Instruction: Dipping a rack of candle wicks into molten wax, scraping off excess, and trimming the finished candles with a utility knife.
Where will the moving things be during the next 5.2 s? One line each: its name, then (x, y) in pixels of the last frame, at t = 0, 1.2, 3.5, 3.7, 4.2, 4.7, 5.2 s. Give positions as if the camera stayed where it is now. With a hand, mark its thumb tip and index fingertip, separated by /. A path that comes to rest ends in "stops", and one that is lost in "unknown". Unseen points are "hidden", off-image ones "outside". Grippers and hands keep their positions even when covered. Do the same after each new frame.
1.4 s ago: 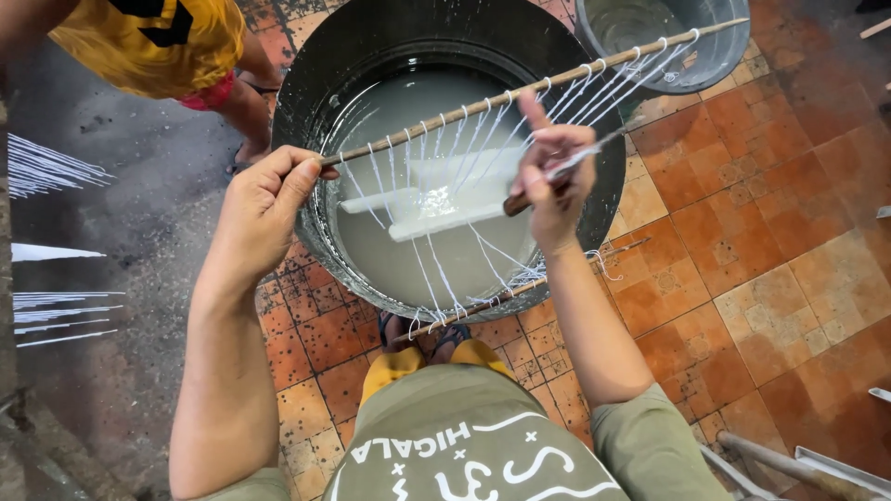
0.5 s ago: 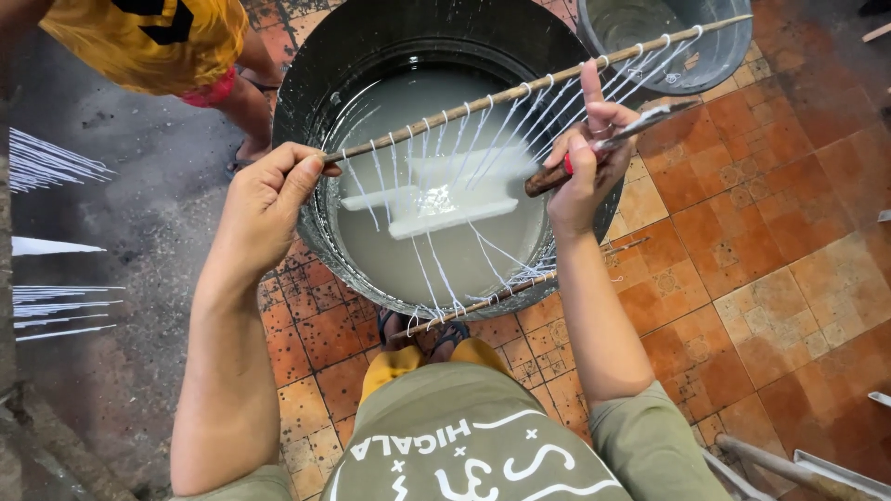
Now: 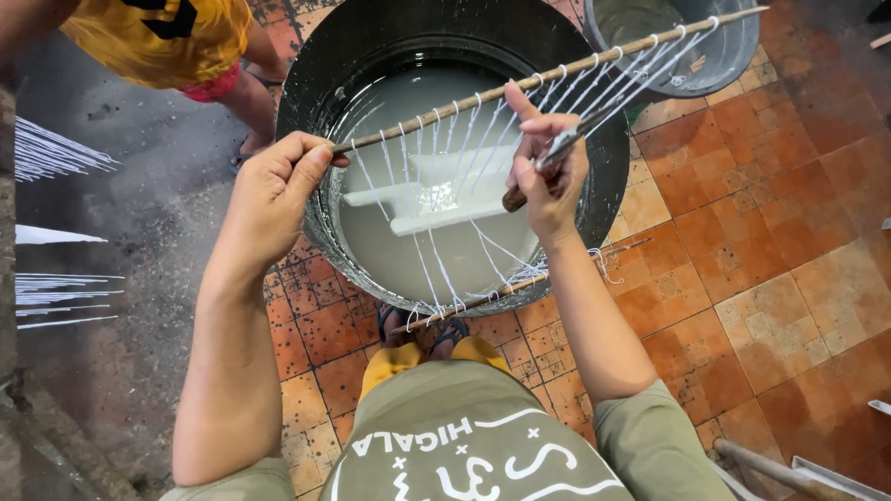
metal scraper with red and wooden handle: (557, 153) (403, 192) outside outside outside outside outside
wooden rod with white wicks: (536, 81) (327, 167) outside outside outside outside outside
left hand: (324, 148)/(344, 163) (71, 150)/(135, 192) outside outside outside outside outside
right hand: (517, 154)/(527, 141) (412, 206)/(416, 205) outside outside outside outside outside

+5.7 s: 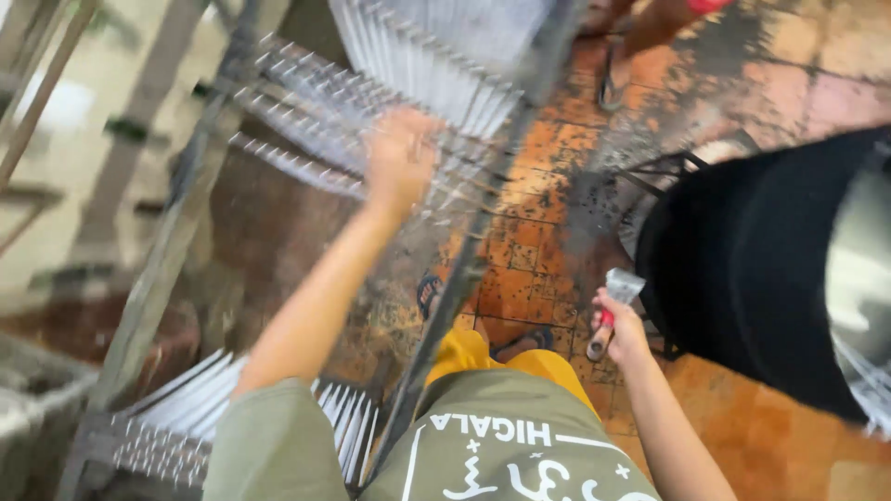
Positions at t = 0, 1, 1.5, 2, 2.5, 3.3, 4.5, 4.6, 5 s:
metal scraper with red and wooden handle: (611, 312) outside outside outside outside outside outside stops
left hand: (423, 144)/(436, 134) outside outside outside outside outside outside outside (879, 211)/(885, 207)
right hand: (601, 297)/(599, 300) outside outside outside outside outside outside outside outside

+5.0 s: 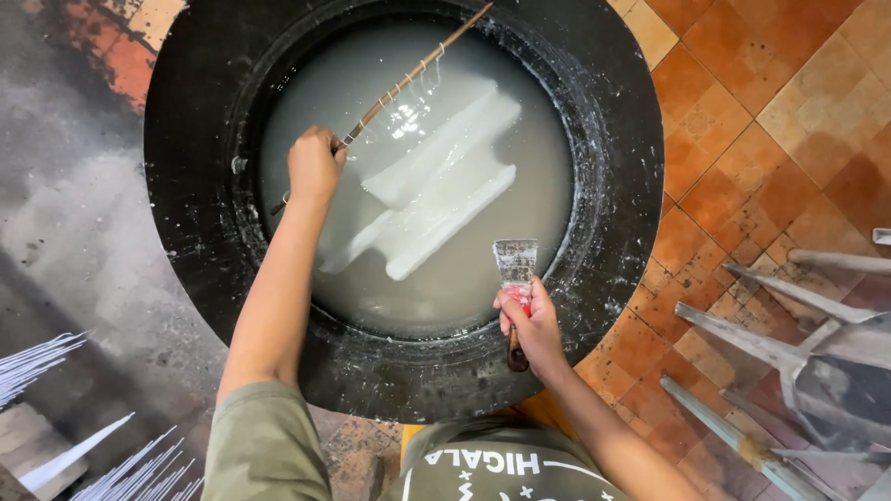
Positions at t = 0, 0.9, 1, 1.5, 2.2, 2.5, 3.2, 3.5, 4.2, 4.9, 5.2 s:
metal scraper with red and wooden handle: (517, 298) (509, 292) (507, 293) (503, 289) (500, 291) (535, 273) (681, 166) (710, 208) (735, 234) (722, 261) (739, 257)
wooden rod with white wicks: (381, 104) (389, 125) (389, 129) (383, 127) (383, 134) (366, 121) (333, 323) (408, 354) (469, 373) (458, 399) (493, 408)
left hand: (340, 154)/(334, 151) (355, 167)/(351, 165) (354, 167)/(351, 166) (349, 166)/(347, 166) (350, 169)/(347, 169) (325, 163)/(319, 164) (225, 372)/(220, 376) (298, 418)/(283, 436) (374, 444)/(342, 429) outside/(244, 482) outside
right hand: (504, 294)/(510, 290) (496, 289)/(503, 285) (493, 288)/(501, 284) (489, 287)/(495, 282) (485, 288)/(495, 284) (509, 258)/(521, 284) (640, 220)/(611, 181) (687, 247)/(688, 230) (710, 273)/(697, 248) (711, 298)/(691, 272) (721, 299)/(702, 273)

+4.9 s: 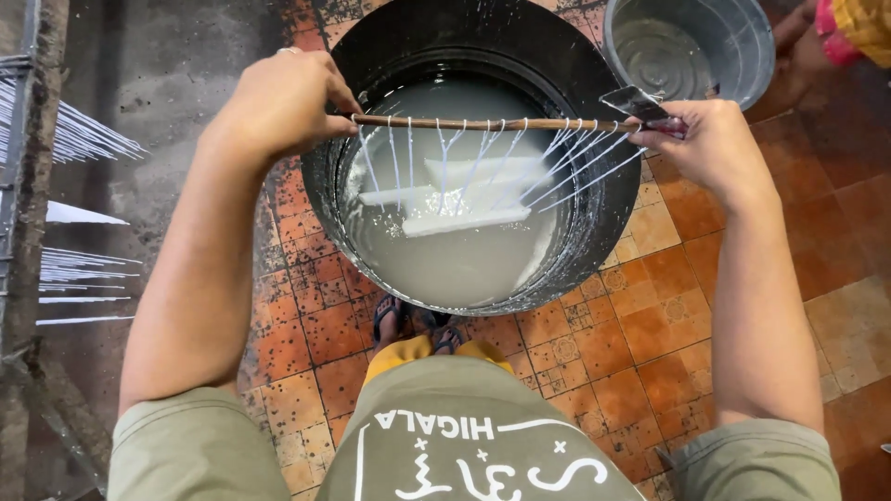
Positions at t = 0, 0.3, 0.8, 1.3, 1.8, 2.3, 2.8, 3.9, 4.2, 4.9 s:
metal scraper with red and wooden handle: (645, 113) (652, 116) (616, 119) (566, 119) (638, 179) (558, 175) (518, 196) (493, 189) (497, 221) (477, 120)
wooden rod with white wicks: (494, 125) (514, 122) (532, 137) (533, 135) (527, 110) (530, 96) (535, 48) (517, 54) (508, 51) (498, 61)
left hand: (352, 133)/(356, 114) (366, 121)/(374, 101) (368, 127)/(374, 132) (365, 124)/(372, 131) (344, 115)/(350, 125) (324, 108)/(333, 116) (312, 74)/(316, 87) (308, 95)/(318, 101) (308, 94)/(318, 103) (309, 108)/(319, 116)
right hand: (634, 141)/(630, 122) (639, 147)/(635, 127) (607, 148)/(603, 119) (560, 141)/(559, 129) (634, 196)/(633, 191) (557, 183)/(557, 188) (522, 206)/(525, 213) (497, 205)/(501, 206) (507, 231)/(507, 227) (479, 148)/(480, 144)

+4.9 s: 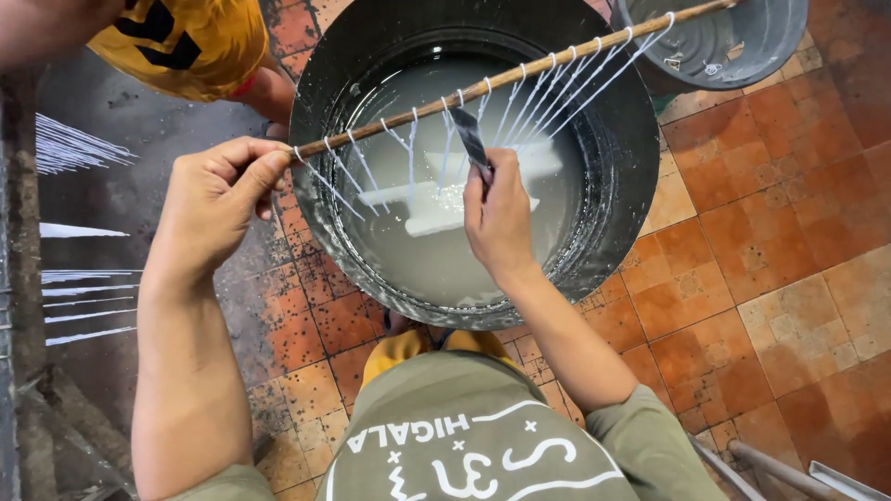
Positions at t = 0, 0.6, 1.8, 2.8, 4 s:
metal scraper with red and wooden handle: (473, 143) (447, 203) (429, 215) (529, 128) (570, 176)
wooden rod with white wicks: (494, 84) (494, 86) (502, 84) (516, 126) (516, 115)
left hand: (284, 154)/(296, 160) (284, 156)/(300, 161) (299, 163)/(311, 166) (303, 187)/(315, 188) (280, 191)/(294, 188)
right hand: (477, 175)/(477, 169) (454, 220)/(460, 221) (439, 235)/(442, 230) (501, 137)/(497, 122) (553, 188)/(553, 188)

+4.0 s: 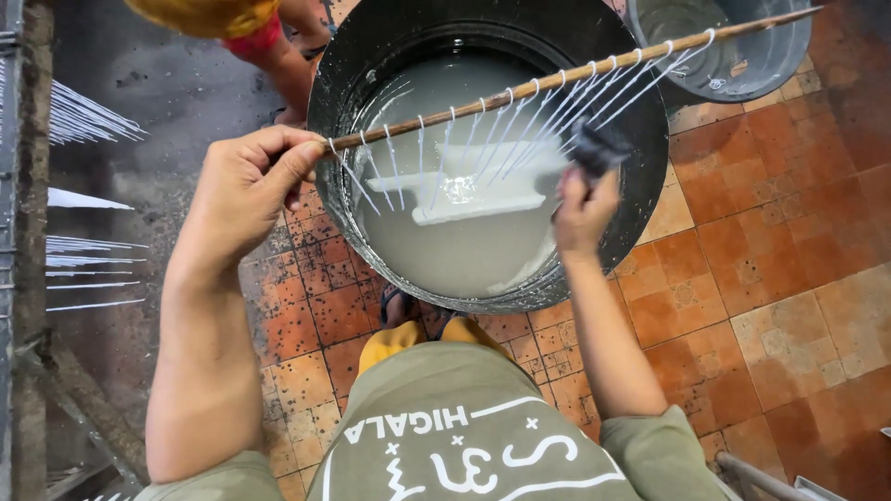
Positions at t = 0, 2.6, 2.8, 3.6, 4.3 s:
metal scraper with red and wooden handle: (590, 156) outside outside (61, 343) (39, 343)
wooden rod with white wicks: (550, 82) outside outside outside outside
right hand: (573, 167)/(572, 168) outside outside (38, 340)/(52, 333) (14, 343)/(36, 335)

